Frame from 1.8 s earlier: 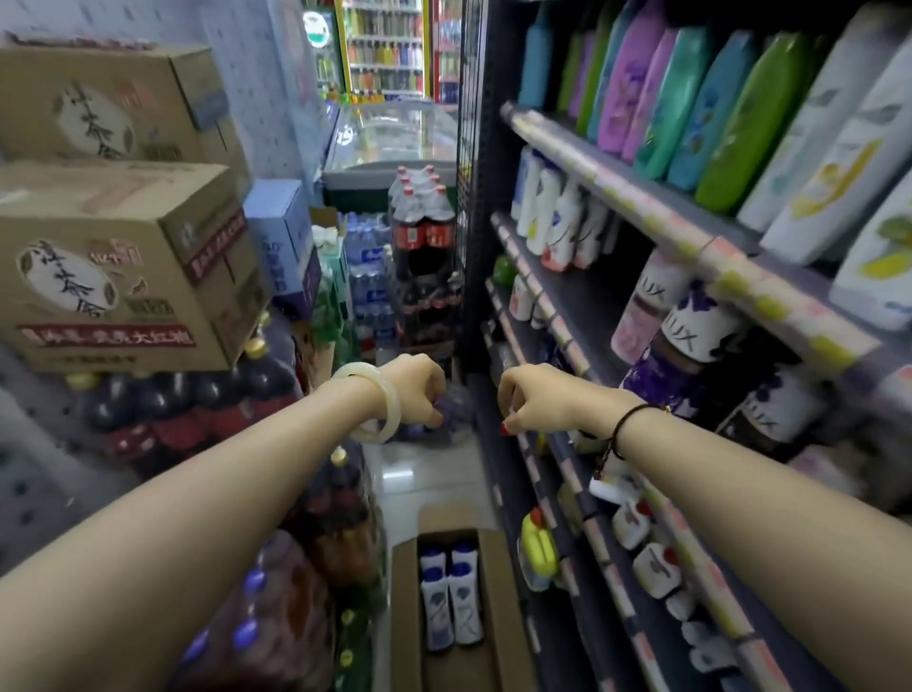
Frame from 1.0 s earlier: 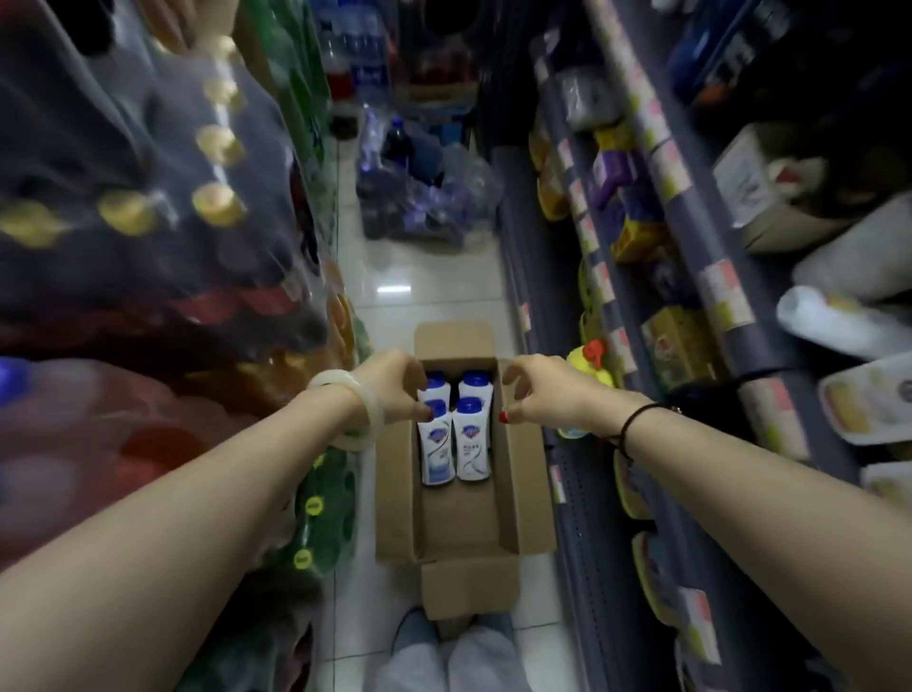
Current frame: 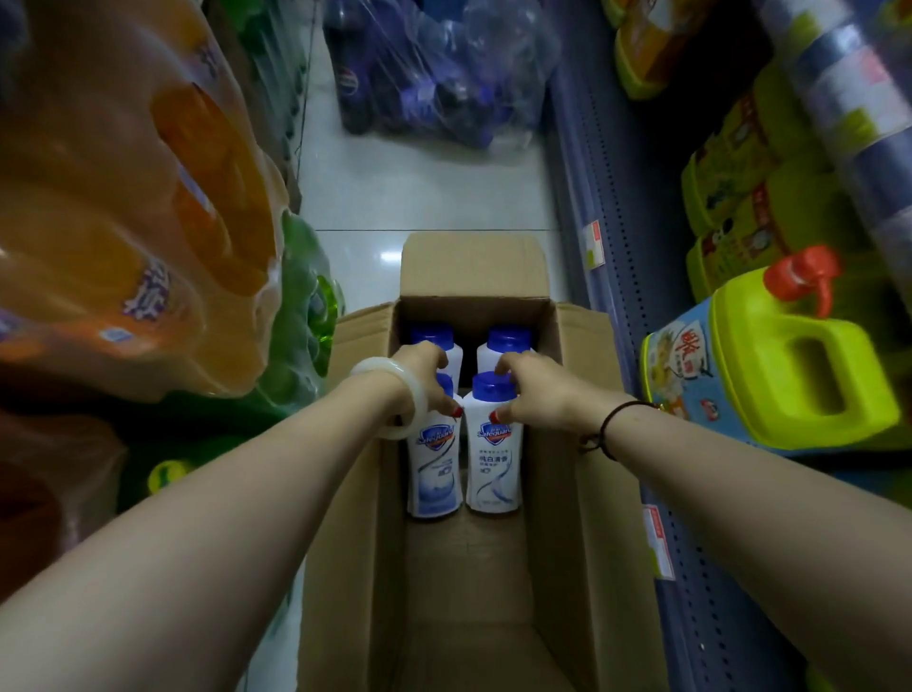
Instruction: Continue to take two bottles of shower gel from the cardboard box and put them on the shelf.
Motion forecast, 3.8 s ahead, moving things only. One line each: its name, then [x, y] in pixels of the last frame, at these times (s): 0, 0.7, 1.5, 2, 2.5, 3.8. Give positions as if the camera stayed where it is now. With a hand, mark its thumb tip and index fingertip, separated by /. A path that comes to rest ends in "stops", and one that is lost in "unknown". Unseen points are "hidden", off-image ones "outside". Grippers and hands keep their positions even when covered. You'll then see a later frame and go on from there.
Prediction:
white Safeguard bottle with blue splash label: [435, 454] [440, 455] [440, 458] [443, 464] [456, 447] hidden
white Safeguard bottle with pale swirl label: [493, 447] [501, 449] [493, 454] [498, 455] [529, 411] hidden
left hand: [459, 407]/[443, 355] [449, 410]/[437, 379] [460, 416]/[441, 382] [458, 426]/[441, 392] [466, 388]/[443, 342] unknown
right hand: [490, 412]/[494, 366] [498, 402]/[507, 377] [486, 406]/[511, 384] [501, 428]/[512, 397] [541, 358]/[555, 329] unknown

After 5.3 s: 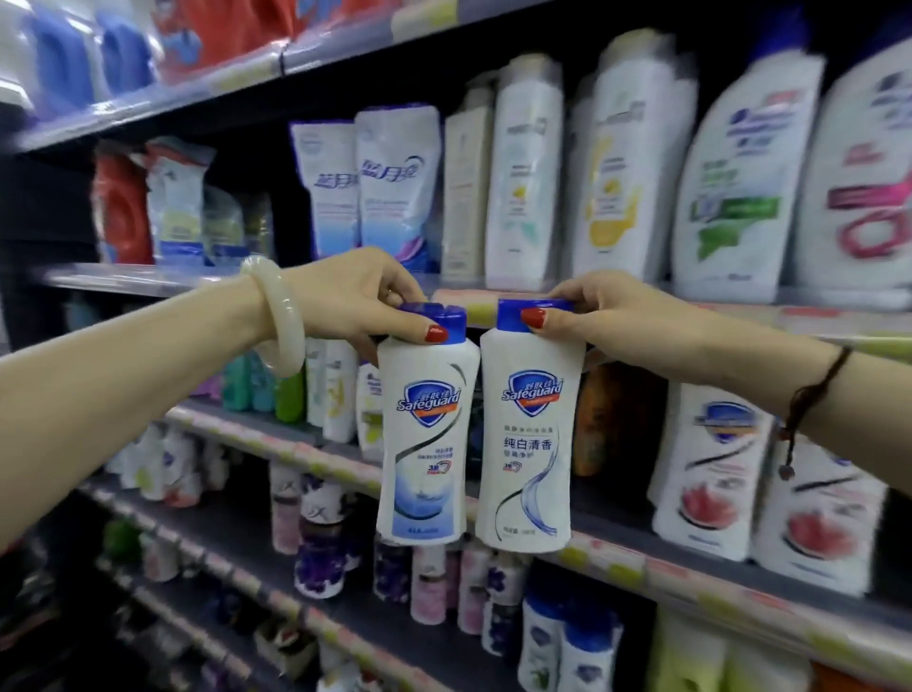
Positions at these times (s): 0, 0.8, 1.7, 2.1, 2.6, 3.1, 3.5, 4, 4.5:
white Safeguard bottle with blue splash label: [426, 431] outside outside outside outside outside outside outside outside
white Safeguard bottle with pale swirl label: [529, 431] outside outside outside outside outside outside outside outside
left hand: [442, 328]/[430, 330] outside outside outside outside outside outside outside outside
right hand: [523, 318]/[518, 330] outside outside outside outside outside outside outside outside

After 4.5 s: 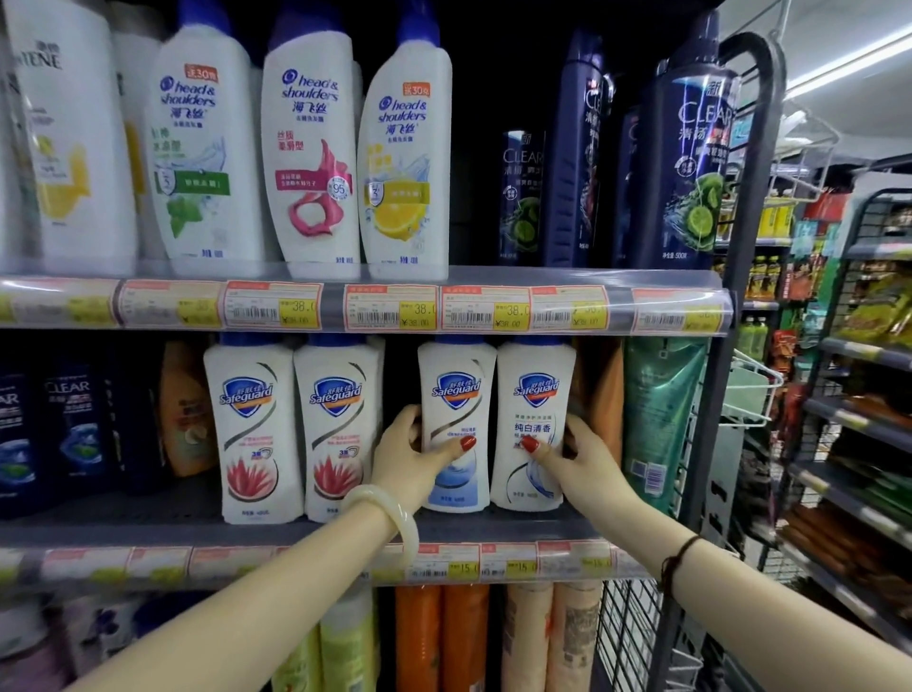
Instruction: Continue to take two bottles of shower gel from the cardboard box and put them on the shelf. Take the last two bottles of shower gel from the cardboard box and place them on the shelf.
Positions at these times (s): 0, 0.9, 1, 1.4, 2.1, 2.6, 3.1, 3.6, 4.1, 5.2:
white Safeguard bottle with blue splash label: [456, 419] [447, 403] [447, 403] [443, 401] [443, 401] hidden hidden hidden hidden hidden
white Safeguard bottle with pale swirl label: [532, 418] [513, 401] [512, 401] [509, 400] [509, 400] hidden hidden hidden hidden hidden
left hand: [473, 440]/[443, 410] [456, 422]/[433, 397] [457, 426]/[435, 400] [450, 482]/[440, 458] [160, 575]/[176, 543] outside outside outside outside outside
right hand: [524, 437]/[533, 415] [507, 417]/[518, 414] [508, 419]/[519, 425] [514, 474]/[530, 482] [247, 549]/[256, 515] outside outside outside outside outside

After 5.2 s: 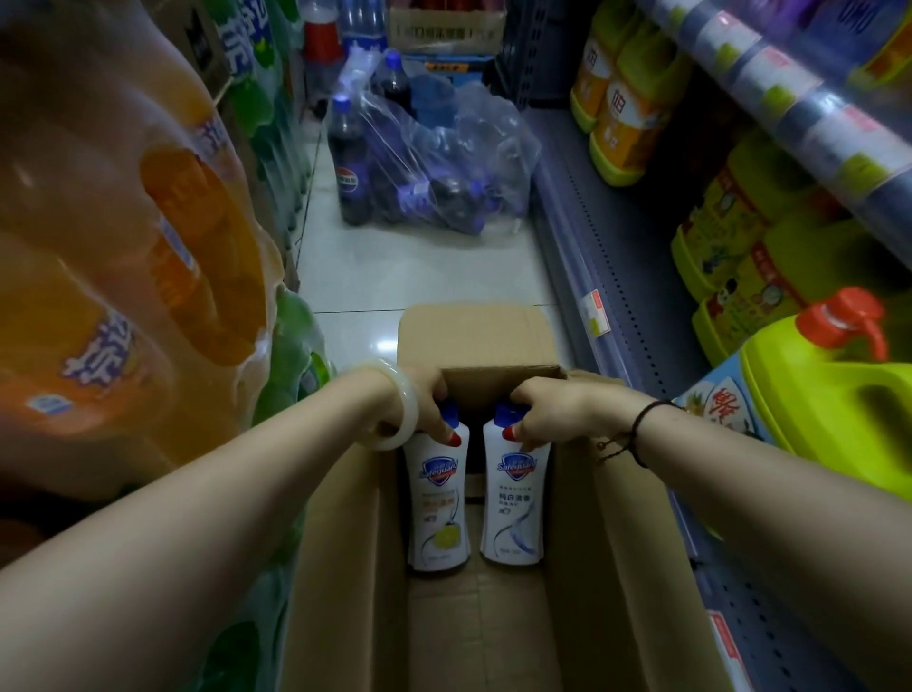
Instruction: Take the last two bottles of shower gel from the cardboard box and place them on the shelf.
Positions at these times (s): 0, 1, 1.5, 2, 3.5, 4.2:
white Safeguard bottle with lemon label: [437, 489] [452, 514] [451, 513] [449, 500] hidden hidden
left hand: [461, 436]/[445, 416] [463, 441]/[448, 407] [467, 454]/[445, 412] [471, 437]/[445, 404] unknown
right hand: [502, 428]/[506, 415] [511, 460]/[516, 417] [506, 457]/[521, 428] [503, 441]/[530, 425] unknown

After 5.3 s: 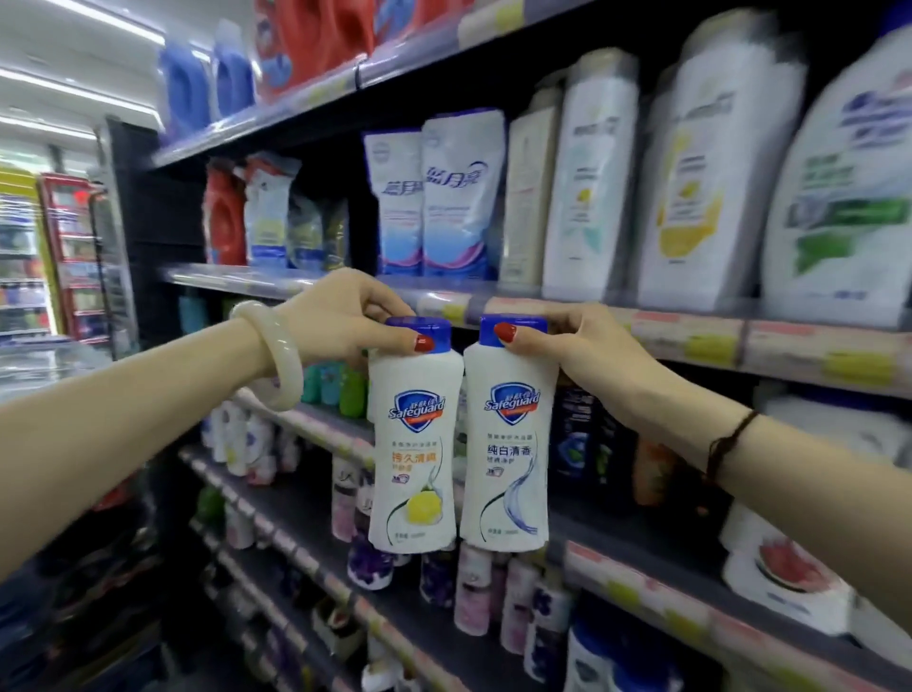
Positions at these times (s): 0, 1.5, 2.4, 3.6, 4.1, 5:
white Safeguard bottle with lemon label: [413, 438] outside outside outside outside outside
white Safeguard bottle with pale swirl label: [509, 435] hidden hidden outside outside outside
left hand: [426, 348]/[426, 343] outside outside outside outside outside
right hand: [497, 334]/[494, 331] outside outside outside outside outside

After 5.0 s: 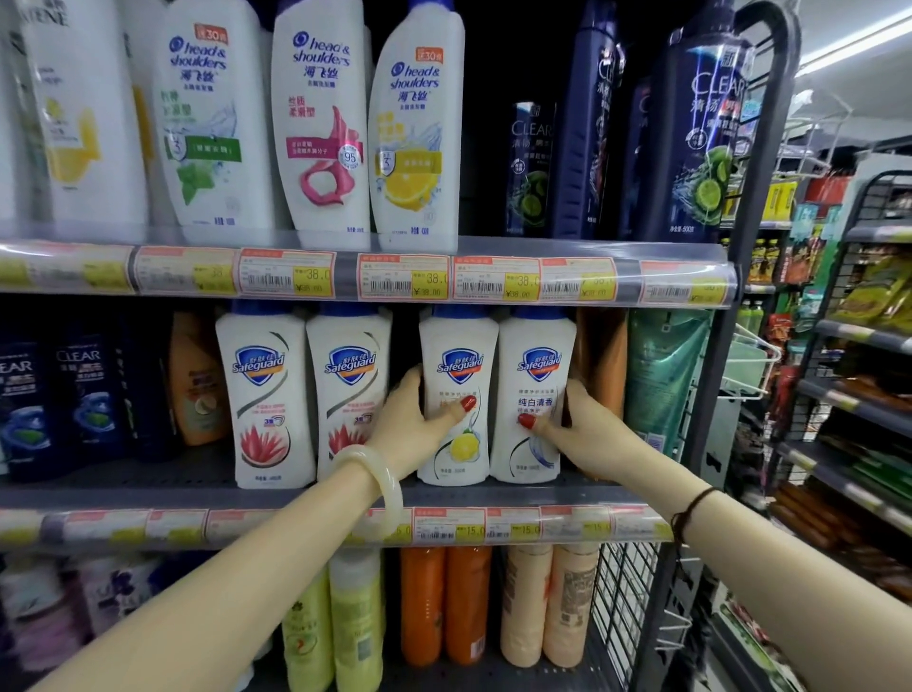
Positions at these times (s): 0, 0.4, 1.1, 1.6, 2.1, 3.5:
white Safeguard bottle with pale swirl label: [532, 394] [531, 393] [525, 388] [524, 390] [511, 381] [511, 381]
left hand: [469, 402]/[446, 367] [471, 404]/[450, 356] [469, 397]/[443, 361] [460, 440]/[443, 389] [307, 462]/[319, 430] [272, 426]/[279, 360]
right hand: [524, 413]/[542, 389] [515, 406]/[524, 387] [511, 397]/[525, 380] [518, 422]/[531, 421] [392, 458]/[426, 431] [345, 427]/[377, 383]

